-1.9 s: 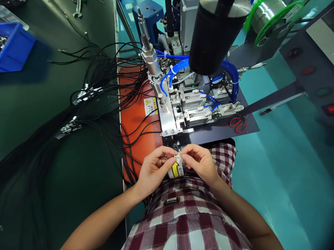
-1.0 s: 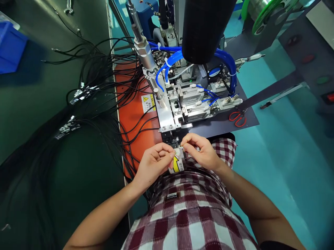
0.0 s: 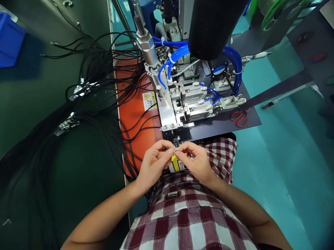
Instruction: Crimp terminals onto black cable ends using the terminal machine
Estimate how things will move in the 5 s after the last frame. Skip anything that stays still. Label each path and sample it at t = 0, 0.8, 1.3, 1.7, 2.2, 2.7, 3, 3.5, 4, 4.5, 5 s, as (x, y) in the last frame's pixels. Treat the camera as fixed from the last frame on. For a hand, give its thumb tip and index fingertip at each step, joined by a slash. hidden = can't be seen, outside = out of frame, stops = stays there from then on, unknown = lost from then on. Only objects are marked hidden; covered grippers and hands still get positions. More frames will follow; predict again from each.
black cable: (175, 150) (177, 148) (176, 135) (174, 133) (174, 133) (173, 133) (174, 133) (173, 134) (175, 134) stops
left hand: (174, 148)/(173, 150) (178, 152)/(177, 154) (169, 144)/(176, 141) (168, 144)/(175, 139) (169, 144)/(174, 138) (170, 144)/(174, 138) (170, 145)/(175, 139) (170, 145)/(175, 139) (169, 145)/(174, 140) (168, 145)/(174, 140) (169, 148)/(174, 139)
right hand: (175, 152)/(176, 155) (179, 150)/(182, 155) (181, 135)/(184, 140) (179, 135)/(182, 139) (181, 136)/(183, 139) (181, 137)/(182, 139) (181, 135)/(181, 139) (181, 135)/(181, 138) (180, 134)/(182, 139) (183, 139)/(183, 142) (183, 133)/(183, 140)

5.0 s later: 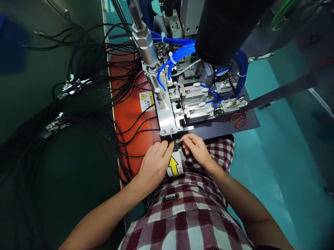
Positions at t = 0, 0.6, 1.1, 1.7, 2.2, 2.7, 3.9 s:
black cable: (176, 142) (179, 144) (142, 132) (142, 132) (142, 132) hidden hidden
black cable: hidden hidden hidden hidden (142, 162) (168, 153) (174, 157)
left hand: (167, 152)/(173, 142) (170, 150)/(175, 142) (155, 162)/(159, 148) (123, 159)/(133, 158) (120, 156)/(129, 155) (150, 157)/(159, 153) (175, 158)/(178, 150)
right hand: (182, 137)/(182, 143) (179, 137)/(181, 142) (179, 137)/(181, 142) (202, 139)/(200, 144) (197, 145)/(196, 152) (194, 151)/(191, 150) (180, 153)/(180, 156)

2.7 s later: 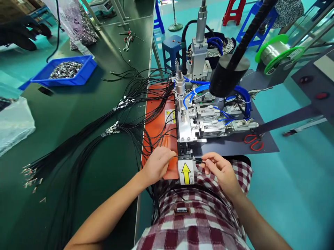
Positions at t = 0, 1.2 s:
left hand: (168, 158)/(176, 157) (190, 160)/(192, 156)
right hand: (205, 160)/(203, 159) (193, 158)/(193, 162)

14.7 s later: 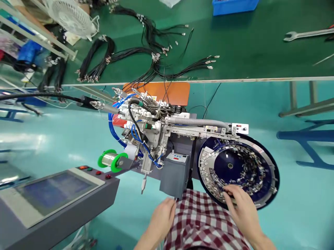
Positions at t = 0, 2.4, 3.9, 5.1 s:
thin metal pick tool: (324, 60) (318, 57) (169, 130) (170, 126)
right hand: (225, 194)/(224, 189) (306, 75)/(309, 72) (173, 134)/(168, 131) (173, 132)/(168, 131)

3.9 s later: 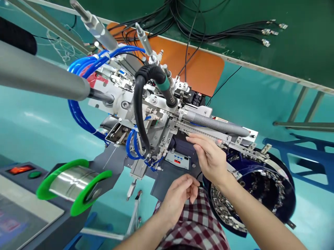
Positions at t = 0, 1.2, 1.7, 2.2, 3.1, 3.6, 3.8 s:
thin metal pick tool: (196, 142) (202, 138) (203, 137) (206, 135) (208, 131) stops
left hand: (193, 177)/(199, 185) (191, 168)/(195, 175) (191, 165)/(195, 173) (183, 146)/(180, 134) (185, 139)/(178, 125) (184, 136)/(181, 125) (185, 139)/(181, 126)
right hand: (197, 146)/(188, 140) (198, 143)/(189, 139) (197, 140)/(189, 137) (200, 140)/(191, 138) (198, 141)/(190, 138) (205, 141)/(198, 136) (204, 141)/(196, 136)

